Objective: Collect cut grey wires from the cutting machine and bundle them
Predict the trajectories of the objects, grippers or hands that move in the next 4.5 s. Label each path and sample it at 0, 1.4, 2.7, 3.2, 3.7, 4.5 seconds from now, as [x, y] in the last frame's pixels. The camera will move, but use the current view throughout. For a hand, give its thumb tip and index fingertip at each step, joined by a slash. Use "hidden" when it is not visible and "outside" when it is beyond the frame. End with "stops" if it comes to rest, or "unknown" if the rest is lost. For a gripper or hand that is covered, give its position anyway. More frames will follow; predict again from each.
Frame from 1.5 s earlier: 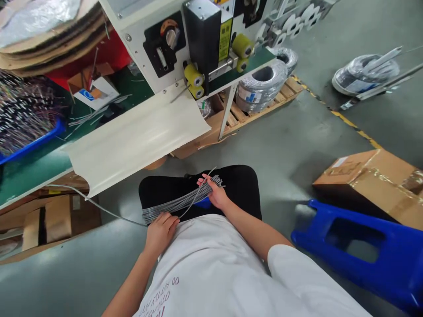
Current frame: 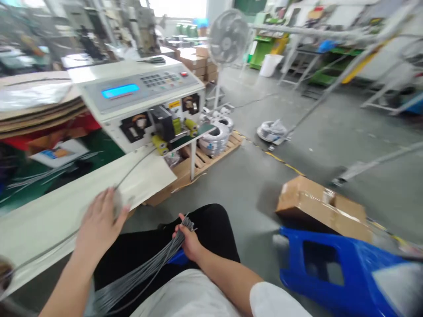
cut grey wire: [99, 210] outside hidden hidden hidden hidden
cut grey wire: hidden [134, 155] [134, 155] [98, 218] [84, 262] [90, 305]
left hand: [127, 209]/[113, 188] [160, 258]/[158, 266] [124, 199]/[122, 183] [117, 187]/[122, 181] [111, 243]/[110, 241] [146, 275]/[145, 271]
right hand: [180, 225]/[180, 216] [174, 230]/[171, 224] [174, 226]/[174, 224] [175, 227]/[175, 225] [174, 226]/[172, 223] [173, 228]/[171, 225]

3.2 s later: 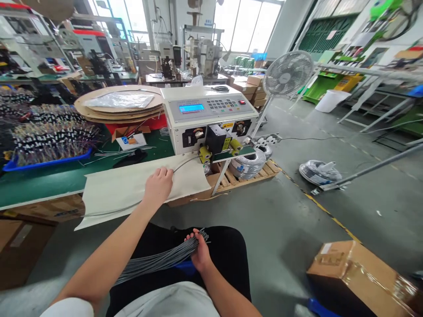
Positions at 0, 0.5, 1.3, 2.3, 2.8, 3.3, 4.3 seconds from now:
cut grey wire: [145, 197] [132, 226] [120, 263] hidden hidden hidden hidden
cut grey wire: hidden hidden [166, 161] [166, 161] [140, 204] [135, 259] [118, 275]
left hand: [168, 178]/[172, 175] [154, 220]/[152, 219] [163, 264]/[162, 260] [189, 219]/[190, 213] [169, 201]/[167, 187] [144, 255]/[151, 246] [127, 287]/[132, 280]

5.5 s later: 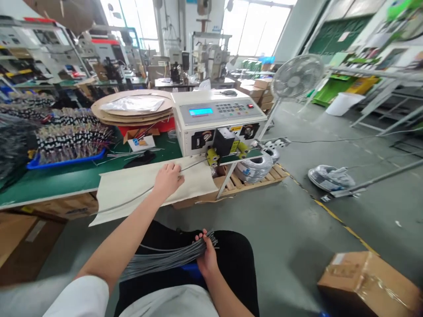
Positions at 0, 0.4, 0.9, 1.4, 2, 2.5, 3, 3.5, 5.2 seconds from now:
bundle of grey wires: [169, 259] [170, 260] [175, 254] [175, 254] [175, 251] [176, 256] [167, 259] [168, 257] [182, 261]
cut grey wire: [152, 188] [153, 192] [143, 259] [138, 262] [123, 257] [111, 260] hidden hidden hidden
cut grey wire: hidden hidden hidden [160, 188] [160, 188] [160, 188] [157, 198] [154, 212] hidden
left hand: [182, 176]/[181, 170] [171, 186]/[170, 185] [170, 254]/[172, 251] [166, 258]/[167, 253] [166, 256]/[167, 258] [166, 239]/[173, 226] [176, 193]/[171, 177] [157, 216]/[159, 210] unknown
right hand: [205, 234]/[205, 230] [203, 232]/[203, 226] [202, 232]/[199, 229] [201, 234]/[200, 230] [201, 235]/[201, 229] [197, 231]/[196, 229] [199, 235]/[196, 231] [198, 234]/[195, 229] [218, 227]/[216, 225]

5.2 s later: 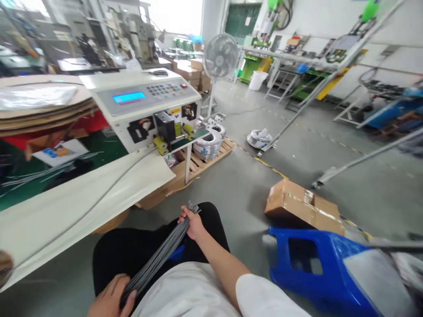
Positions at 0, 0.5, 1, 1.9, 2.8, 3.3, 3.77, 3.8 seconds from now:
bundle of grey wires: [159, 257] [163, 270] [159, 278] [164, 259] [156, 265] [159, 269] [154, 270] [156, 270]
cut grey wire: [89, 210] [89, 210] [89, 210] [128, 266] hidden hidden hidden hidden
cut grey wire: hidden hidden hidden [128, 173] [128, 173] [97, 200] [90, 206] [92, 210]

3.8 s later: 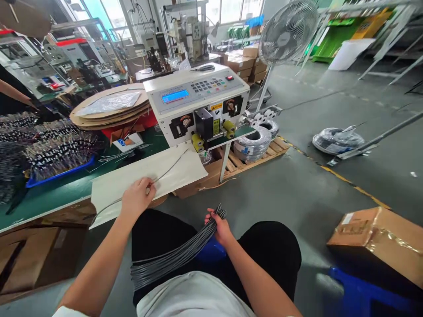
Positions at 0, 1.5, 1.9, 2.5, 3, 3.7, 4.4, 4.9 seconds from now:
bundle of grey wires: [178, 257] [183, 255] [180, 255] [180, 257] [178, 255] [185, 251] [185, 254] [177, 258]
cut grey wire: hidden [148, 189] [148, 189] [143, 196] [144, 203] [143, 255] hidden hidden

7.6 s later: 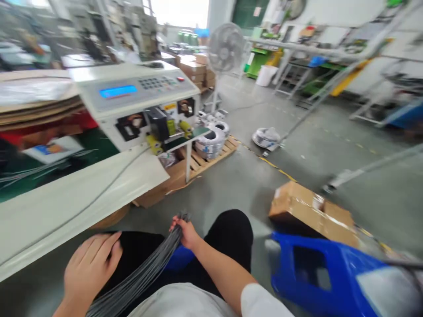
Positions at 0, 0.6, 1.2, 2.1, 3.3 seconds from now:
bundle of grey wires: [142, 277] [141, 277] [141, 273] [146, 268] [170, 244]
cut grey wire: [83, 210] [76, 221] [89, 265] [74, 315] hidden
left hand: [116, 240]/[118, 229] [110, 197]/[98, 183] [106, 257]/[111, 247] [133, 284]/[134, 274] unknown

